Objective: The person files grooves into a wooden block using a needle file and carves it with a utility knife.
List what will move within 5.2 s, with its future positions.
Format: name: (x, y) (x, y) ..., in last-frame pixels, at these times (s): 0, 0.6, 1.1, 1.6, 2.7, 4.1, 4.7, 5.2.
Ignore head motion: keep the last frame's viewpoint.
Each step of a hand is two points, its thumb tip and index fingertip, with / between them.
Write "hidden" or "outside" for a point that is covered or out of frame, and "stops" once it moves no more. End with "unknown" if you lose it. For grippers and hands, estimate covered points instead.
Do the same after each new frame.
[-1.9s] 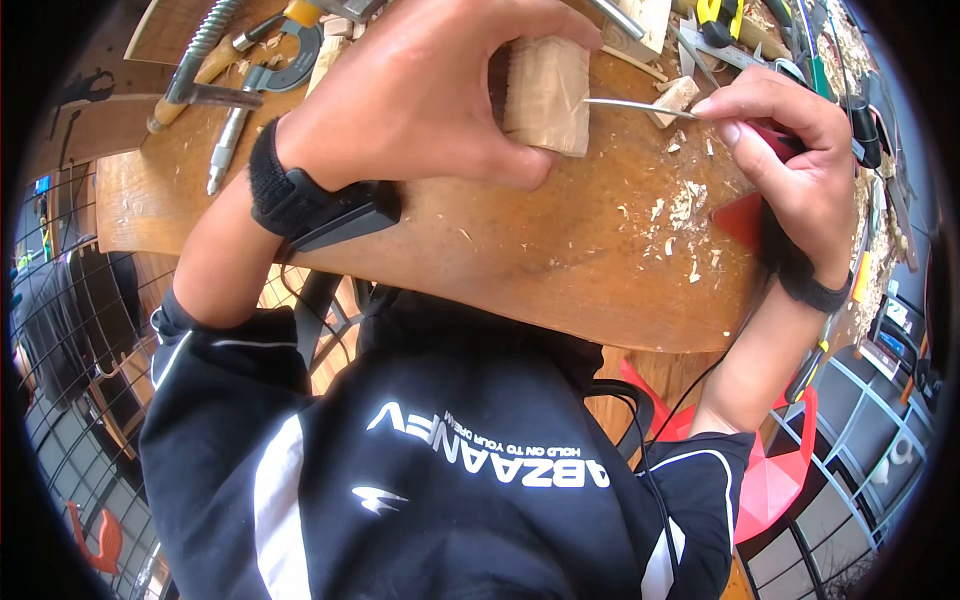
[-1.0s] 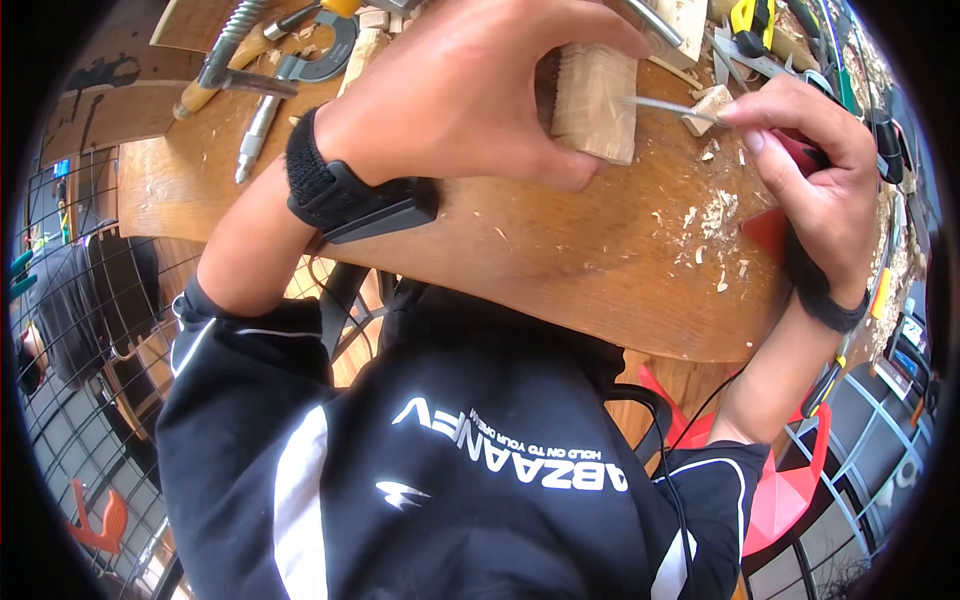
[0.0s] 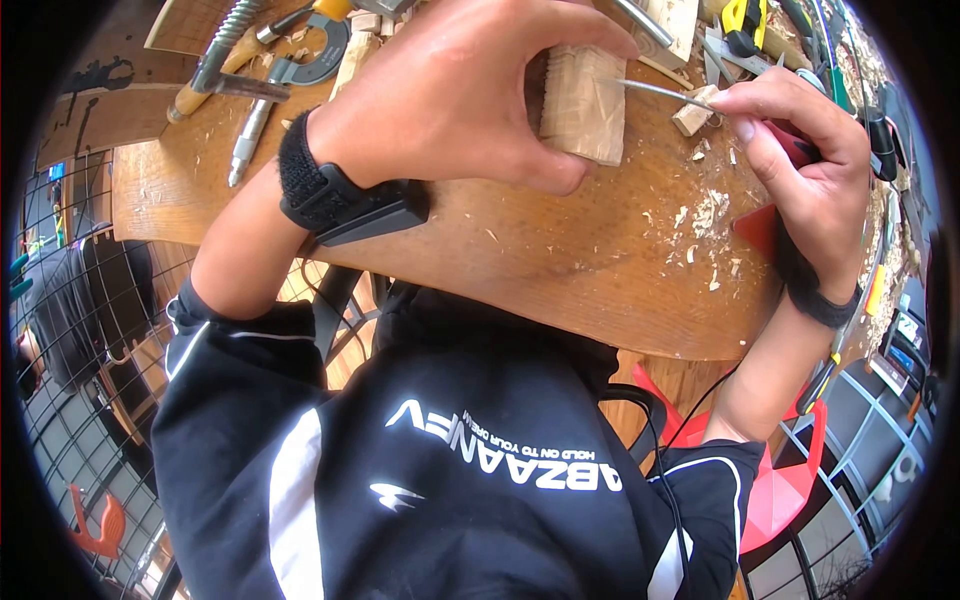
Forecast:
grooved wooden block: (583, 103) (581, 102) (583, 96) (600, 84) (606, 92) (592, 97) (595, 90) (584, 74)
red-handled needle file: (711, 106) (708, 104) (719, 111) (859, 76) (874, 101) hidden hidden hidden
yellow utility knife: (744, 19) (744, 19) (744, 19) (744, 19) (744, 19) outside (825, 62) (753, 48)
left hand: (574, 168)/(634, 47) (574, 169)/(634, 46) (574, 156)/(628, 35) (582, 142)/(637, 34) (585, 159)/(637, 35) (590, 169)/(628, 38) (584, 147)/(624, 30) (571, 128)/(605, 17)
right hand: (743, 128)/(722, 108) (741, 125)/(721, 104) (751, 127)/(728, 110) (824, 85)/(817, 56) (821, 90)/(831, 71) outside (832, 84)/(811, 27) (794, 83)/(761, 30)

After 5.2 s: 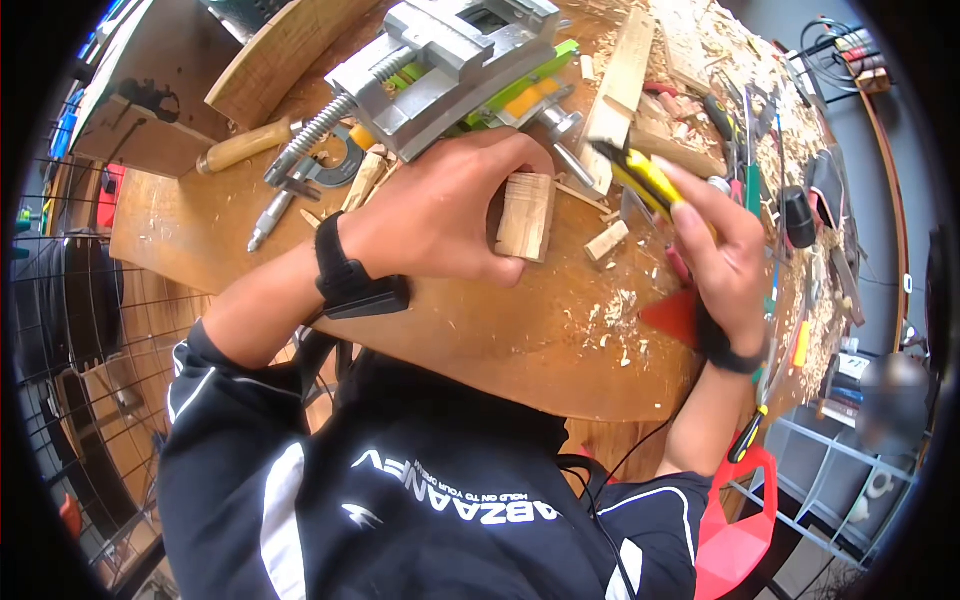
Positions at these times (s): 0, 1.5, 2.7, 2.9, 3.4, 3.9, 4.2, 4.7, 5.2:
yellow utility knife: (650, 184) (601, 256) (645, 196) (639, 200) (613, 244) (603, 263) (601, 257) stops
right hand: (677, 207)/(661, 166) (625, 284)/(606, 244) (654, 230)/(653, 182) (651, 234)/(648, 186) (633, 266)/(613, 217) (631, 286)/(609, 239) (627, 285)/(607, 234) stops

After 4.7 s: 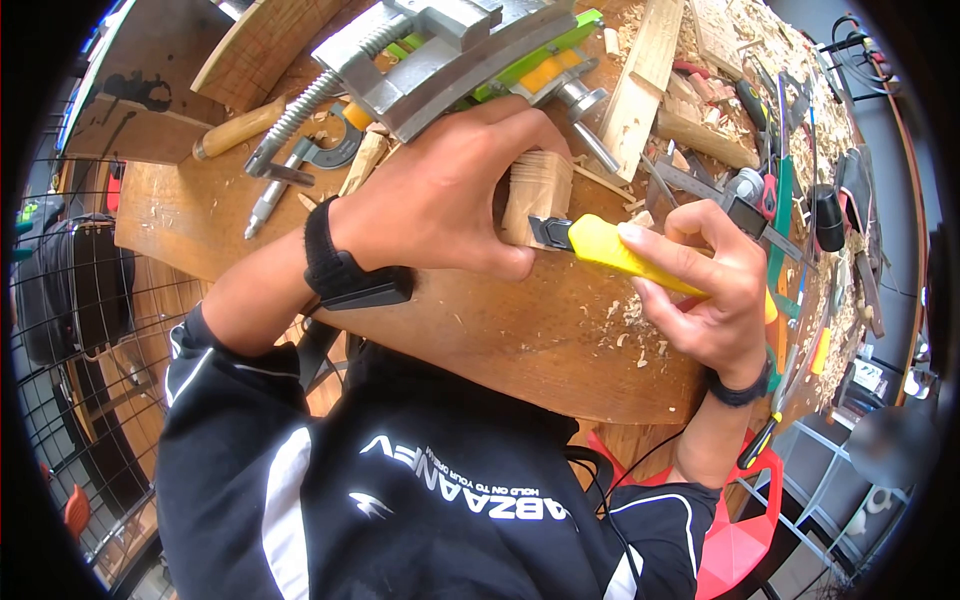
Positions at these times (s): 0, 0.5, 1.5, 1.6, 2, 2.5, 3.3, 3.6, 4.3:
yellow utility knife: (622, 249) (624, 247) (619, 251) (619, 251) (619, 251) (621, 256) (638, 241) (641, 241) (644, 230)
left hand: (521, 237)/(557, 156) (523, 235)/(560, 155) (548, 250)/(556, 158) (548, 250)/(556, 158) (548, 252)/(556, 159) (547, 256)/(561, 161) (529, 256)/(568, 158) (520, 248)/(560, 164) (517, 245)/(575, 166)
right hand: (646, 281)/(627, 227) (643, 281)/(632, 224) (636, 282)/(628, 222) (636, 283)/(628, 223) (637, 280)/(629, 222) (640, 286)/(632, 227) (654, 271)/(649, 213) (655, 268)/(653, 210) (653, 261)/(655, 197)

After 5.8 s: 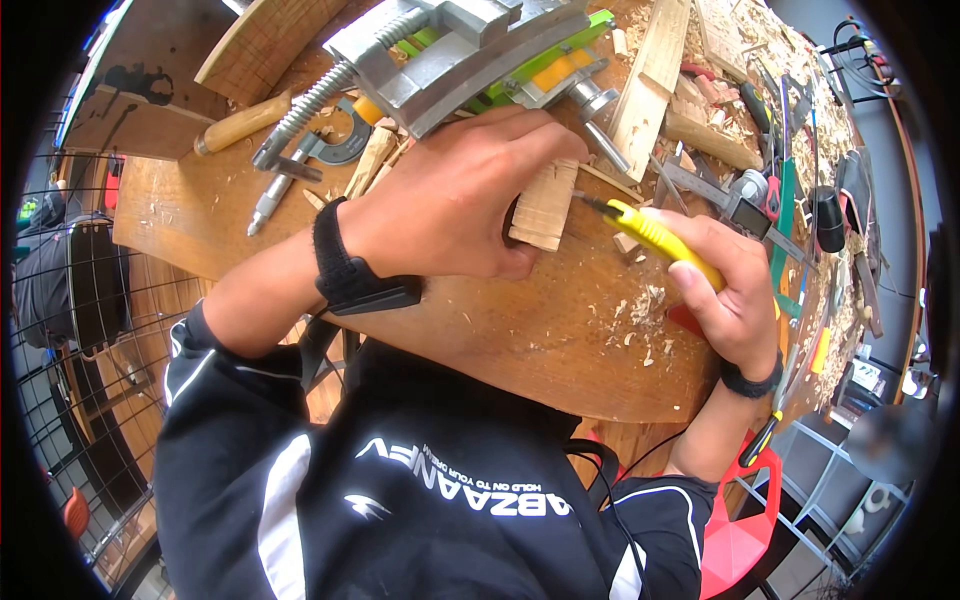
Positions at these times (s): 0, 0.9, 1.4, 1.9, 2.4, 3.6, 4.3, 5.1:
yellow utility knife: (655, 235) (629, 259) (628, 253) (629, 253) (628, 252) (640, 259) (632, 255) (630, 249)
left hand: (527, 231)/(579, 155) (528, 233)/(568, 152) (536, 233)/(570, 151) (562, 255)/(570, 150) (564, 254)/(570, 151) (558, 270)/(570, 153) (555, 258)/(575, 157) (554, 247)/(568, 157)
right hand: (672, 270)/(656, 214) (647, 291)/(635, 228) (645, 287)/(633, 224) (643, 290)/(633, 224) (643, 290)/(632, 223) (655, 292)/(641, 230) (648, 289)/(632, 228) (645, 287)/(631, 222)

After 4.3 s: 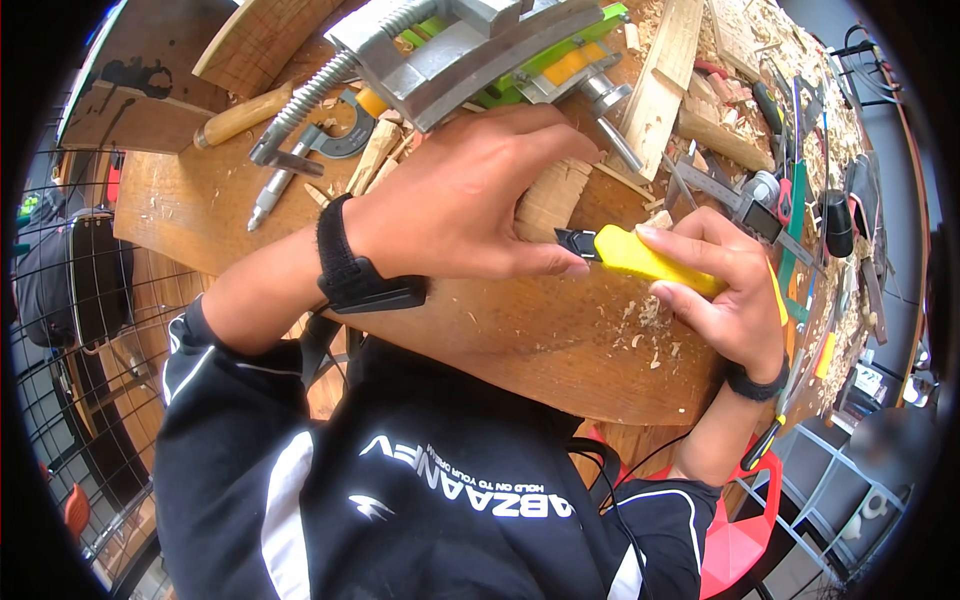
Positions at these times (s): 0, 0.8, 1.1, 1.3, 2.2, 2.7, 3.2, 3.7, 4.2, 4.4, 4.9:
left hand: (564, 258)/(587, 155) (564, 246)/(580, 154) (567, 248)/(578, 155) (569, 246)/(576, 154) (577, 240)/(575, 155) (576, 239)/(566, 156) (579, 240)/(570, 162) (580, 238)/(560, 166) (580, 239)/(559, 163) (574, 240)/(550, 164) (577, 238)/(550, 165)
right hand: (659, 291)/(644, 229) (656, 290)/(643, 222) (656, 288)/(644, 222) (658, 286)/(644, 221) (656, 279)/(643, 214) (658, 275)/(648, 210) (653, 277)/(643, 211) stops

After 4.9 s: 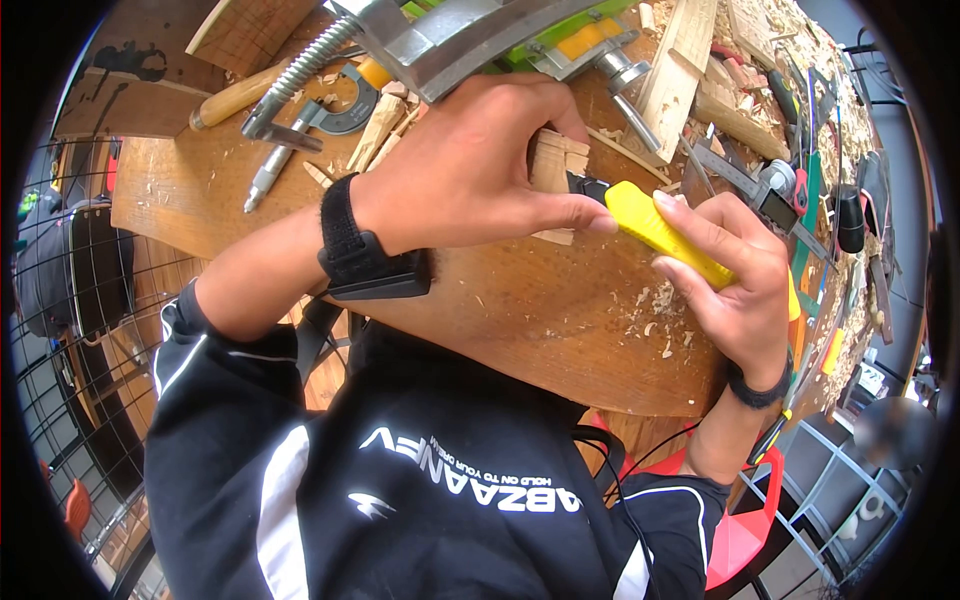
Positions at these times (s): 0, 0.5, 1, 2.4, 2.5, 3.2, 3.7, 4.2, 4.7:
left hand: (592, 219)/(565, 141) (596, 216)/(570, 136) (593, 219)/(570, 140) (568, 241)/(599, 154) (570, 243)/(598, 153) (589, 231)/(593, 150) (593, 219)/(596, 148) (586, 211)/(589, 143) (583, 209)/(580, 145)

